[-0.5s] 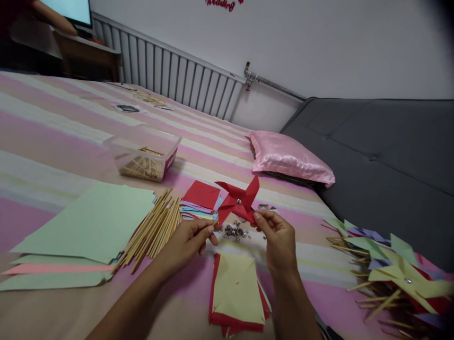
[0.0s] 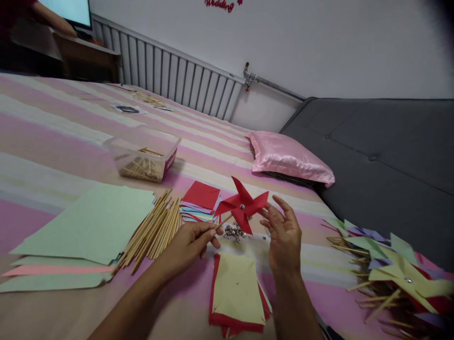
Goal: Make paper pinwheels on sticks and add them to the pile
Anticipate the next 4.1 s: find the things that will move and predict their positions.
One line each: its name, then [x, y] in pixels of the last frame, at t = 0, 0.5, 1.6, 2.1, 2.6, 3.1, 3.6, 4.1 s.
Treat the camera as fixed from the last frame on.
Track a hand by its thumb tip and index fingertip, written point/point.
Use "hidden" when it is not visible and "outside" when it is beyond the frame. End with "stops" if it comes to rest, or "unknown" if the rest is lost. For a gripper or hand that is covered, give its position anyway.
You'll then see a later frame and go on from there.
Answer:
red paper pinwheel on a stick: [242, 207] [224, 189] outside outside outside outside outside outside
left hand: [219, 231]/[223, 243] [216, 222]/[221, 227] [212, 313]/[212, 275] outside/[180, 325] outside/[178, 331] outside outside outside
right hand: [270, 209]/[274, 198] [274, 207]/[272, 204] outside unknown

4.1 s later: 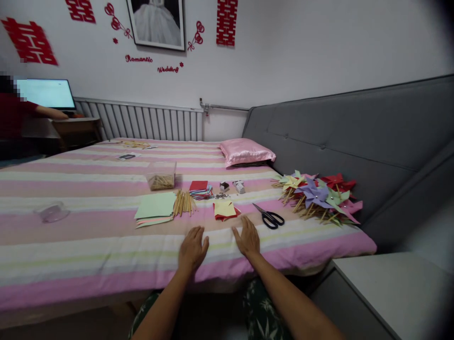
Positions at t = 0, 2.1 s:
stack of yellow and red paper squares: [226, 209] [218, 220]
left hand: [207, 237]/[205, 227] [210, 210]/[215, 212]
right hand: [235, 228]/[243, 216] [222, 218]/[223, 210]

